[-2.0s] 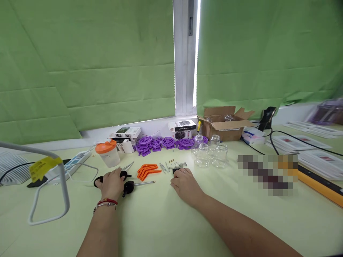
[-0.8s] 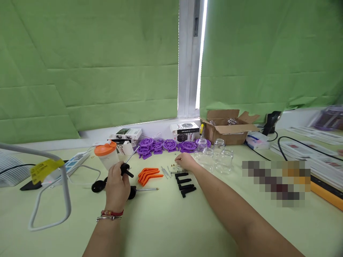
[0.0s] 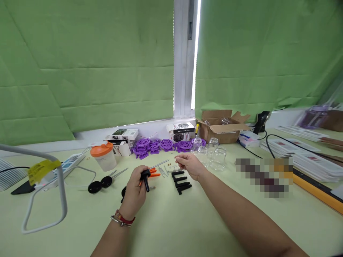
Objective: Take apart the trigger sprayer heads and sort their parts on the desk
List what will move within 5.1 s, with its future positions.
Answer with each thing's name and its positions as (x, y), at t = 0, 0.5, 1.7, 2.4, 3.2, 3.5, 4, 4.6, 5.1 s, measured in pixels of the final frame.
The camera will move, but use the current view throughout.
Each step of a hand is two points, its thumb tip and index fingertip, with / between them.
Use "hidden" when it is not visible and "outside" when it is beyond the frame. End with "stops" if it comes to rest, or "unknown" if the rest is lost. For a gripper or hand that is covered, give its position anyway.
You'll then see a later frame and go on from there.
black sprayer head with metal rod: (142, 175) (155, 181) (157, 182) stops
small brass nozzle tip: (175, 158) (182, 170) (184, 170) (182, 172) hidden hidden hidden hidden hidden
right hand: (176, 158)/(176, 160) (182, 170)/(180, 169) (183, 171)/(181, 171) (182, 173)/(180, 174) (182, 172)/(185, 181) (183, 172)/(189, 183) (182, 172)/(183, 178) (182, 176)/(182, 175) (182, 173)/(185, 183)

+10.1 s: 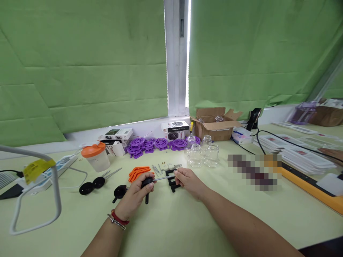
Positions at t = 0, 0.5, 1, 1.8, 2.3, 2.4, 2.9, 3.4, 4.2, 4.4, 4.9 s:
black sprayer head with metal rod: (147, 183) (142, 192) (123, 199) (111, 198) stops
black sprayer head with metal rod: (99, 183) (99, 183) (99, 183) (102, 179) (103, 178) (104, 177) (116, 165) (137, 178) (138, 182) (140, 184) (147, 193)
small brass nozzle tip: hidden hidden (150, 192) (140, 189) (140, 189) (140, 189) (140, 189) hidden hidden hidden hidden
small brass nozzle tip: hidden hidden hidden hidden hidden hidden (165, 163) (165, 163) (167, 154) (171, 169) (177, 184)
left hand: (153, 183)/(155, 176) (150, 197)/(150, 191) (126, 205)/(129, 200) (105, 177)/(104, 176) (102, 181)/(103, 179) (102, 178)/(103, 177) (115, 163)/(116, 158) (137, 174)/(139, 170) (142, 174)/(142, 173) (144, 177)/(145, 175) (153, 188)/(150, 185)
right hand: (174, 172)/(177, 181) (171, 181)/(176, 188) (172, 182)/(177, 189) (175, 175)/(179, 182) (175, 175)/(180, 182) (175, 175)/(180, 181) (177, 171)/(178, 176) (169, 162)/(166, 161) (169, 156)/(167, 157) (172, 168)/(172, 168) (177, 183)/(178, 182)

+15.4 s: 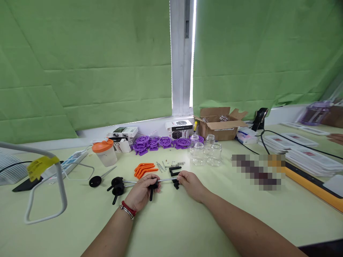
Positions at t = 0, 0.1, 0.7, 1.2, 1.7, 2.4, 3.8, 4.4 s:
black sprayer head with metal rod: (153, 185) (153, 185) (153, 185) (153, 185) (153, 185) (153, 185) (131, 195) (105, 205)
small brass nozzle tip: hidden hidden hidden hidden hidden hidden (158, 190) (136, 194)
left hand: (158, 180)/(159, 179) (158, 180)/(159, 179) (158, 179)/(159, 179) (157, 180)/(159, 179) (157, 180)/(159, 179) (159, 181)/(160, 180) (137, 200)/(138, 195) (110, 207)/(110, 201)

